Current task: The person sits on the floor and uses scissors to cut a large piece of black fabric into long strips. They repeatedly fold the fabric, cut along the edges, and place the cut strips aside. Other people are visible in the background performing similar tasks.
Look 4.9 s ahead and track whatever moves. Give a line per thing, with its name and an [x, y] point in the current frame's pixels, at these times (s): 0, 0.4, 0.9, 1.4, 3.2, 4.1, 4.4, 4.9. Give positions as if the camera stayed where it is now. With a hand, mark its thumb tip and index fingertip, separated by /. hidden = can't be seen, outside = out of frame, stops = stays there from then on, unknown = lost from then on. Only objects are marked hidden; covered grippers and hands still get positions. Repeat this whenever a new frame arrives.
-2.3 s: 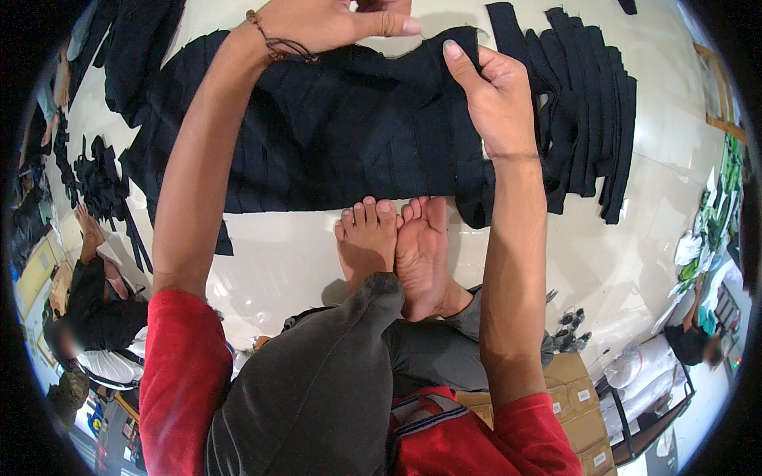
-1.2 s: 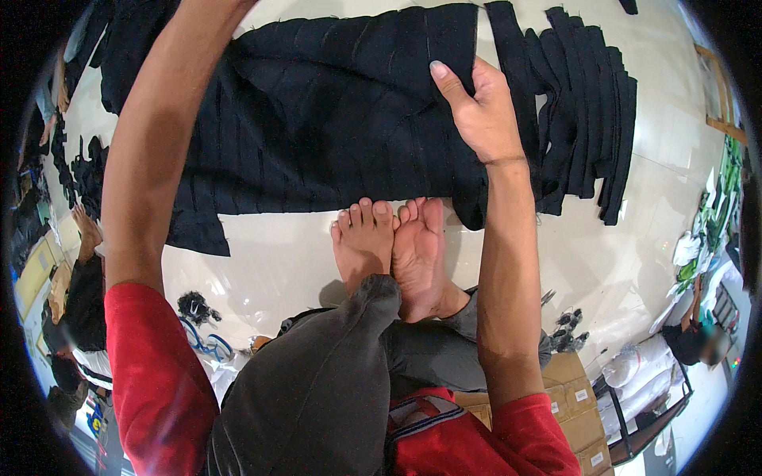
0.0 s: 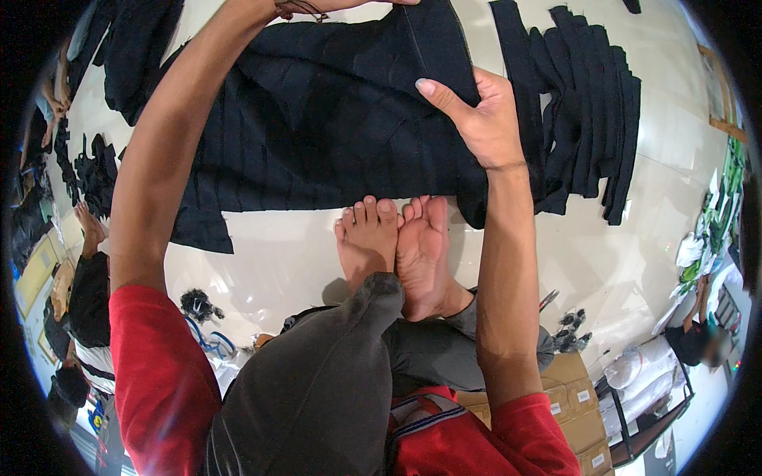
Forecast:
large black fabric panel: [327, 121] [331, 120] [330, 120] [325, 118] [290, 93] stops
black fabric strip: [458, 95] [467, 89] [459, 94] [462, 96] [469, 112] stops
tangle of black thread: hidden hidden hidden hidden hidden [643, 305] [608, 289] [572, 340]
right hand: [420, 88]/[426, 78] [430, 87]/[434, 81] [424, 94]/[427, 85] [430, 118]/[434, 121] [494, 120]/[508, 109] [651, 313]/[649, 302] [601, 296]/[599, 295] [578, 336]/[565, 335]

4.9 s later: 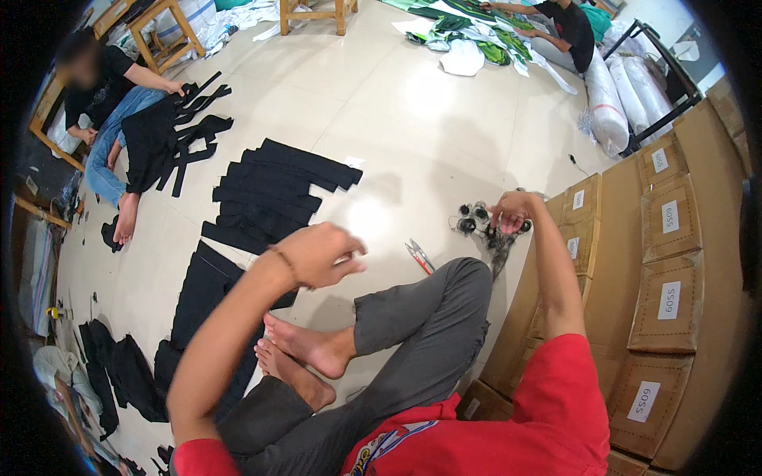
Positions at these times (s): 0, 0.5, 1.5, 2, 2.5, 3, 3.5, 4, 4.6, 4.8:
large black fabric panel: [205, 315] [205, 315] [205, 315] [205, 315] [205, 315] [205, 315] [205, 315] [205, 315] [205, 315] [169, 358]
black fabric strip: [226, 262] [226, 262] [226, 262] [226, 262] [226, 262] [226, 262] [226, 262] [216, 288] [218, 279] [224, 275]
tangle of black thread: [495, 218] [481, 213] [444, 202] [510, 201] hidden hidden hidden hidden hidden hidden
left hand: [361, 268]/[358, 255] [482, 228]/[470, 200] [444, 193]/[438, 190] [297, 229]/[289, 208] [231, 267]/[225, 257] [193, 313]/[192, 311] [235, 347]/[203, 348] [237, 360]/[195, 350] [230, 352]/[192, 348] [246, 332]/[208, 319]
right hand: [486, 212]/[492, 226] [455, 223]/[456, 213] [467, 210]/[473, 198] [506, 207]/[510, 197] [566, 167]/[572, 162] [466, 168]/[463, 152] [272, 252]/[270, 236] [280, 279]/[270, 281] [269, 282]/[271, 270] [272, 286]/[278, 275]

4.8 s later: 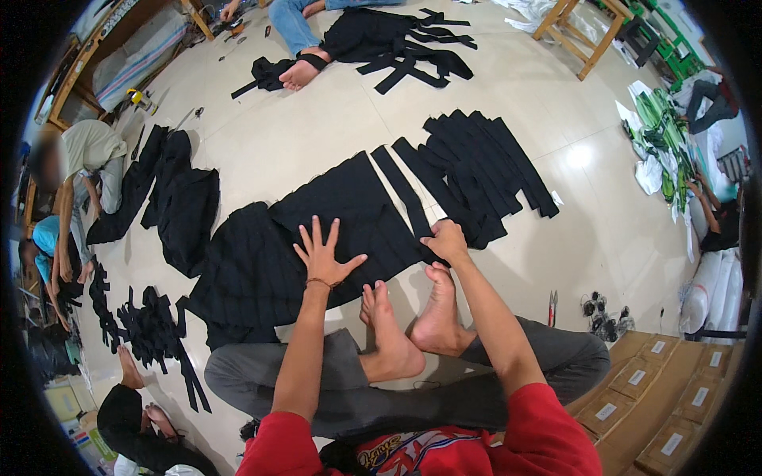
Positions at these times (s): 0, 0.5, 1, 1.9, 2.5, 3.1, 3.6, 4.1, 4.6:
large black fabric panel: [307, 244] [305, 246] [305, 246] [305, 246] [289, 248] [286, 255] [286, 255] [286, 255] [293, 253]
black fabric strip: [413, 206] [432, 198] [410, 184] [473, 170] stops
pile of black fabric strips: [476, 173] [476, 173] [476, 172] [506, 163] stops
right hand: [424, 242]/[433, 236] [457, 218]/[464, 214] [436, 227]/[426, 204] [459, 213]/[464, 210] [396, 237]/[405, 224] [373, 235]/[367, 213] [371, 224]/[363, 207] [380, 212]/[388, 194] [404, 250]/[416, 240]

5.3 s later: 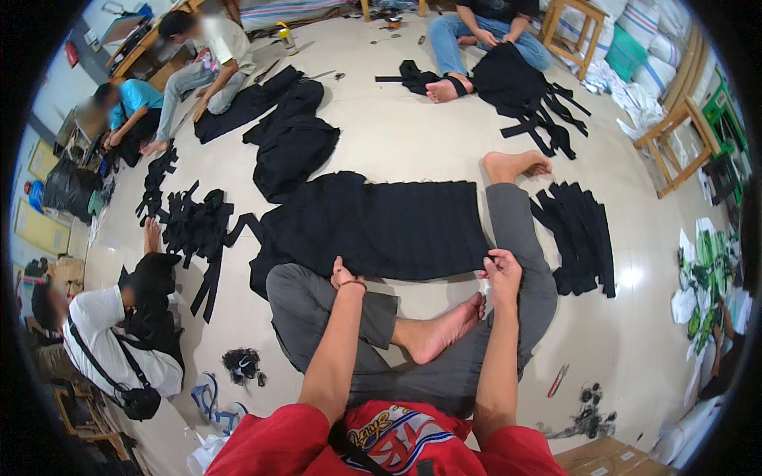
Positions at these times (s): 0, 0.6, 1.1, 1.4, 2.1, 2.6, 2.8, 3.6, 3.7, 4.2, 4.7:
large black fabric panel: [369, 230] [392, 210] [301, 100] [358, 272] [373, 319] [373, 319] [373, 319] [310, 302] [300, 295] [256, 303] [337, 296]
red-handled thread snips: [557, 381] [557, 381] hidden hidden hidden [546, 367] [531, 350] [529, 288] [540, 264] [607, 276] [497, 357]
left hand: [339, 256]/[341, 261] [262, 175]/[269, 175] [133, 134]/[140, 123] [233, 297]/[235, 295] [286, 311]/[287, 311] [446, 365]/[448, 348] [410, 315]/[408, 303] [357, 308]/[374, 304] [334, 287]/[345, 283] [247, 277]/[258, 258] [337, 356]/[316, 366]
right hand: [485, 261]/[489, 253] [568, 170]/[577, 165] [652, 155]/[659, 146] [531, 320]/[537, 315] [553, 366]/[563, 361] [536, 373]/[537, 372] [517, 344]/[515, 343] [505, 276]/[517, 285] [516, 253]/[527, 264] [564, 259]/[585, 259] [483, 364]/[491, 370]

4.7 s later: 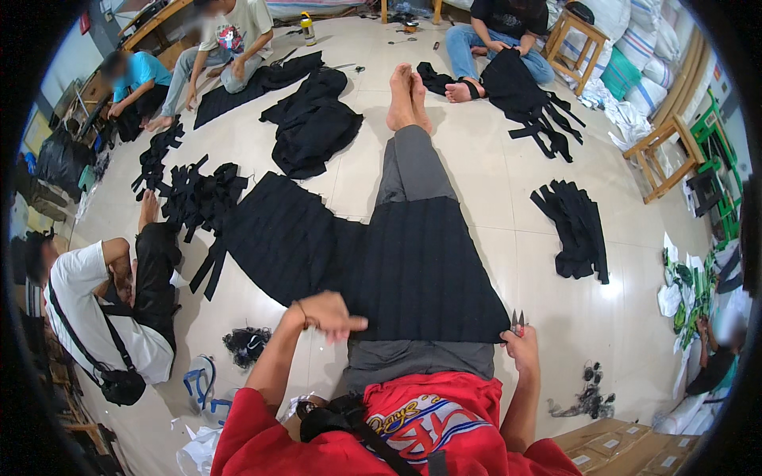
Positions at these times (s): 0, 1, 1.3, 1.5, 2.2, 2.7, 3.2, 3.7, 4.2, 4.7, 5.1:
large black fabric panel: [369, 262] [365, 269] [359, 274] [368, 273] [361, 272] [386, 270] [422, 268] [434, 272] [427, 271] [405, 263] [395, 266]
red-handled thread snips: [518, 324] [509, 318] [515, 320] [516, 321] [517, 324] [535, 310] [536, 314] [526, 316] [520, 330] [507, 319] [509, 320]
small wisp of black thread: hidden [262, 177] [229, 293] [218, 316] [246, 300] stops
left hand: [365, 325]/[340, 339] [258, 156]/[262, 162] [224, 301]/[221, 303] [198, 324]/[196, 313] [185, 309]/[181, 294] [333, 285]/[336, 279] [478, 316]/[486, 319] [466, 306]/[465, 318] [460, 319]/[455, 338] [413, 301]/[407, 282] [361, 283]/[340, 272]
right hand: [502, 335]/[511, 339] [499, 329]/[505, 330] [500, 330]/[506, 334] [504, 330]/[509, 334] [504, 329]/[509, 335] [521, 315]/[521, 320] [522, 313]/[522, 316] [510, 314]/[510, 326] [497, 326]/[498, 339] [492, 322]/[498, 321] [488, 323]/[494, 324]

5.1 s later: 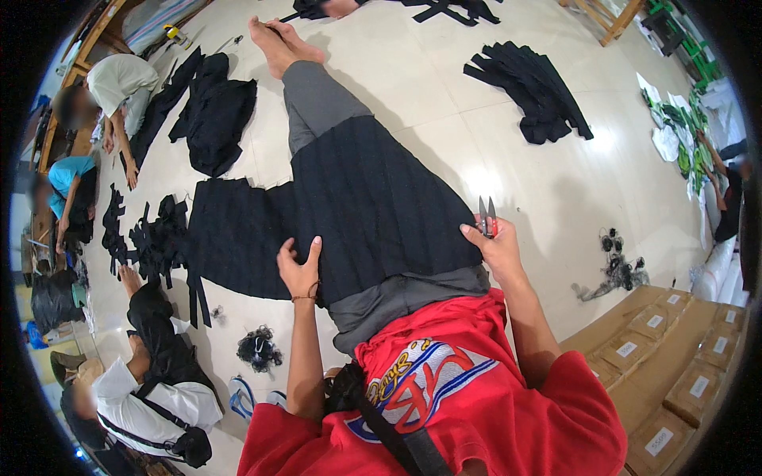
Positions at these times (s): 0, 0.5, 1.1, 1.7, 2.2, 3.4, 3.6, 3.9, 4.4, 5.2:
large black fabric panel: [327, 214] [330, 219] [328, 219] [329, 219] [327, 219] [326, 220] [326, 221] [325, 220] [314, 227] [307, 227]
red-handled thread snips: [487, 218] [501, 188] [513, 220] [462, 268] [459, 267] [463, 273] [495, 260] [480, 214] [501, 215] [515, 187]
left hand: [317, 242]/[296, 240] [454, 238]/[467, 244] [447, 228]/[450, 242] [443, 227]/[453, 243] [445, 229]/[449, 245] [446, 231]/[449, 242] [445, 234]/[449, 245] [439, 259]/[443, 255] [412, 277]/[418, 280] [438, 210]/[449, 215]
right hand: [464, 230]/[472, 228] [472, 193]/[479, 186] [483, 225]/[488, 209] [480, 258]/[451, 284] [471, 253]/[452, 280] [476, 256]/[457, 286] [508, 243]/[480, 263] [482, 195]/[463, 214] [492, 212]/[490, 230] [481, 192]/[490, 180]

